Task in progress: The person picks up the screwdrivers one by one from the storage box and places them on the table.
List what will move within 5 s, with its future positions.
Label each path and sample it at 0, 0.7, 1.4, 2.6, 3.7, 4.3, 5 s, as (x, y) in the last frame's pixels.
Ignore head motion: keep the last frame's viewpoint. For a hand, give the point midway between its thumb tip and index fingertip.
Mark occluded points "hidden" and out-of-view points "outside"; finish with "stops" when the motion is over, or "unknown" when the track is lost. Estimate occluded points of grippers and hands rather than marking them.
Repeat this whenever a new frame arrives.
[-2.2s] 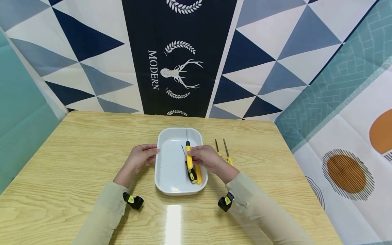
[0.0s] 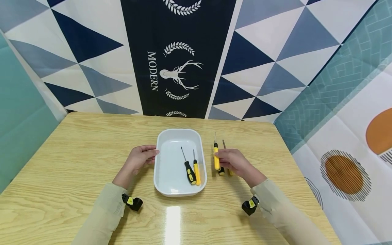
yellow-handled screwdriver with black collar: (216, 154) (225, 152) (230, 153) (235, 155) (235, 159) stops
right hand: (222, 153) (231, 151) (236, 153) (241, 156) (242, 160) stops

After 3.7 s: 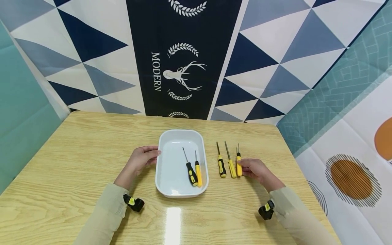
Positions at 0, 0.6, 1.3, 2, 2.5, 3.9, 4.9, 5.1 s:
left hand: (166, 150) (166, 150) (166, 150) (166, 149) (166, 150) (163, 149) (155, 149) (153, 150)
right hand: (244, 162) (244, 162) (243, 163) (244, 162) (246, 162) (238, 152) (214, 153) (213, 154)

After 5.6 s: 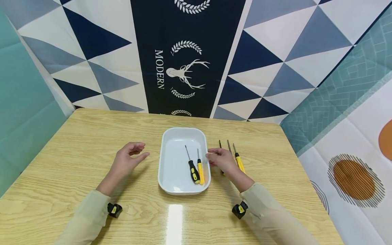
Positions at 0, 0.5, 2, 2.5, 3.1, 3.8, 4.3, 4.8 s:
left hand: (153, 149) (149, 149) (164, 146) (173, 148) (181, 151) (188, 154) (194, 158) (195, 160)

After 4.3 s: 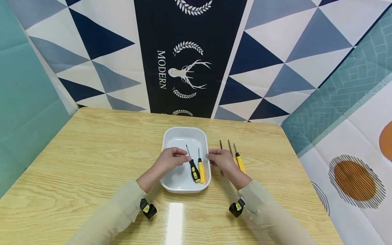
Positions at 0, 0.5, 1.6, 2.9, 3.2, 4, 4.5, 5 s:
left hand: (195, 157) (196, 159) (196, 164) (197, 165) (197, 164) (197, 166) (198, 168) (199, 162)

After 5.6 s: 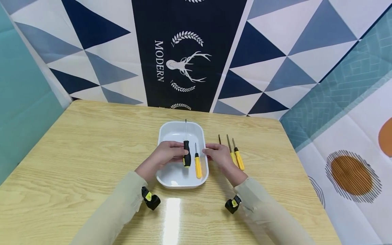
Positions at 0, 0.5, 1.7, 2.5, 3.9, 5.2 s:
black-handled screwdriver with yellow accents: (187, 148) (183, 147) (170, 146) (163, 145) (143, 147) (126, 150)
left hand: (193, 150) (189, 149) (175, 149) (167, 147) (148, 148) (131, 151)

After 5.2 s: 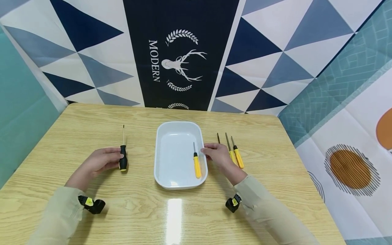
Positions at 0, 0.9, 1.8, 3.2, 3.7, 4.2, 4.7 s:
black-handled screwdriver with yellow accents: (123, 152) (111, 153) (106, 152) stops
left hand: (128, 153) (116, 154) (113, 154) (112, 153) (111, 153) (107, 148) (111, 146)

